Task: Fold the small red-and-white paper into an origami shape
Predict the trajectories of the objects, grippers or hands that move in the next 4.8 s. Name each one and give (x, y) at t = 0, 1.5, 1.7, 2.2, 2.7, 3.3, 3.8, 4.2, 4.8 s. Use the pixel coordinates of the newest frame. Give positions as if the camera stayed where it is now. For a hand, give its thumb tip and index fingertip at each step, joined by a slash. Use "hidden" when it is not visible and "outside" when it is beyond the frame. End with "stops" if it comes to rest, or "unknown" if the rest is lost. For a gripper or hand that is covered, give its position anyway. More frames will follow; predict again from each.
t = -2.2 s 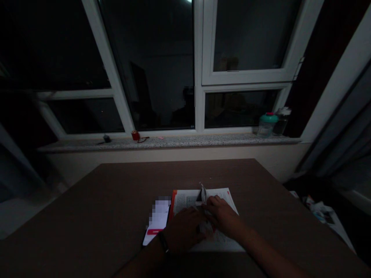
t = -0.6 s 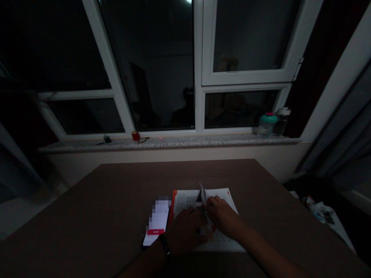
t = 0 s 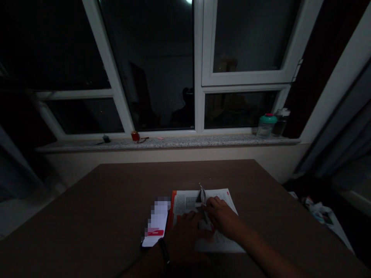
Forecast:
left hand: (213, 266)/(214, 236) (207, 235)/(206, 229) (197, 223)/(200, 220) (199, 231)/(203, 223) (205, 244)/(206, 225) (204, 249)/(206, 226) (206, 254)/(207, 232) (202, 239)/(205, 224) (205, 243)/(206, 222)
right hand: (210, 215)/(201, 210) (211, 214)/(203, 216) (211, 213)/(203, 215) (209, 212)/(207, 213) (210, 212)/(207, 212) (210, 217)/(208, 215) (209, 217)/(208, 216) (212, 213)/(209, 215) (210, 213)/(207, 211)

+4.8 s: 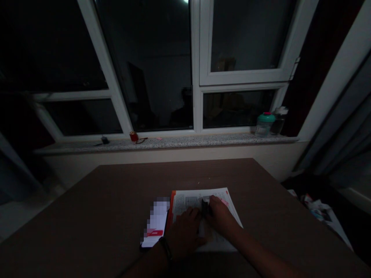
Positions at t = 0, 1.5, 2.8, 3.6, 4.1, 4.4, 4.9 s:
left hand: (205, 242)/(206, 221) (193, 219)/(196, 209) (210, 251)/(211, 220) (211, 256)/(210, 219) (214, 265)/(213, 226) (212, 259)/(210, 222) (216, 265)/(212, 225)
right hand: (210, 213)/(207, 210) (216, 220)/(207, 215) (212, 215)/(206, 209) (214, 211)/(210, 212) (214, 221)/(208, 214) stops

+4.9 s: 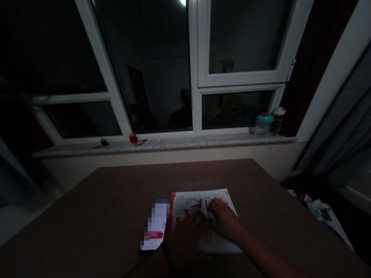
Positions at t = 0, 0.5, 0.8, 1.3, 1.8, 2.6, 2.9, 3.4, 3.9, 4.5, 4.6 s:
left hand: (217, 267)/(212, 226) (207, 248)/(210, 223) (206, 250)/(210, 222) (210, 247)/(208, 220) (203, 234)/(208, 220) (207, 233)/(208, 221) (204, 228)/(205, 216) (190, 223)/(200, 216) (204, 237)/(206, 217) (211, 243)/(208, 218) (211, 241)/(207, 217)
right hand: (213, 220)/(209, 214) (215, 217)/(209, 214) (215, 215)/(210, 216) (214, 215)/(210, 207) (214, 212)/(213, 210) (210, 219)/(206, 215) (211, 217)/(208, 219) (212, 221)/(206, 220) (212, 222)/(203, 218) stops

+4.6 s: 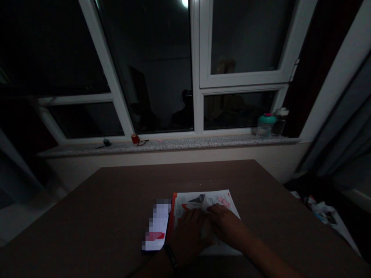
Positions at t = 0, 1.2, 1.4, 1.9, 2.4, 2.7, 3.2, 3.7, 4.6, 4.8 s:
left hand: (212, 243)/(209, 218) (208, 237)/(207, 218) (206, 235)/(206, 217) (201, 226)/(204, 210) (205, 231)/(206, 215) (204, 230)/(205, 215) (206, 232)/(205, 217) (204, 228)/(205, 216) (203, 225)/(204, 212) (203, 227)/(205, 212)
right hand: (213, 222)/(204, 219) (216, 220)/(207, 217) (214, 220)/(206, 219) (215, 214)/(213, 219) (212, 219)/(204, 214) (211, 220)/(204, 217) (210, 218)/(203, 217) (208, 216)/(202, 214) (209, 218)/(204, 212) (209, 221)/(203, 212)

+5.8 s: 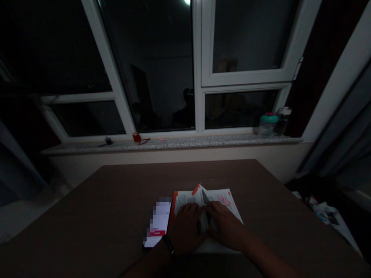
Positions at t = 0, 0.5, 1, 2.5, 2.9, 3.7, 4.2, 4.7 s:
left hand: (207, 234)/(207, 211) (206, 242)/(205, 213) (198, 213)/(203, 218) (208, 235)/(205, 209) (205, 236)/(205, 211) (199, 223)/(204, 211) (200, 211)/(203, 213) (200, 216)/(205, 213)
right hand: (211, 232)/(202, 209) (213, 223)/(203, 213) (210, 210)/(207, 215) (211, 232)/(203, 207) (213, 222)/(203, 209) (212, 222)/(202, 210) (210, 216)/(201, 212) (210, 215)/(201, 211)

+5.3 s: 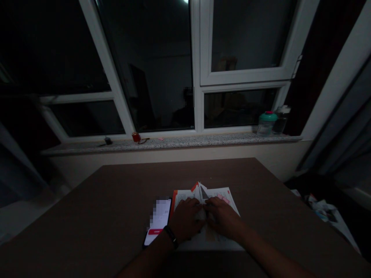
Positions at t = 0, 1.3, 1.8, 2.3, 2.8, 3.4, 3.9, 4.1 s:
left hand: (204, 223)/(205, 209) (200, 218)/(204, 209) (199, 218)/(204, 209) (199, 218)/(204, 209) (199, 220)/(204, 209) (200, 219)/(204, 209) (200, 213)/(204, 210) (199, 213)/(204, 210)
right hand: (210, 221)/(201, 209) (208, 219)/(202, 209) (208, 215)/(204, 210) (208, 210)/(206, 212) (210, 223)/(204, 211) (211, 217)/(204, 212) stops

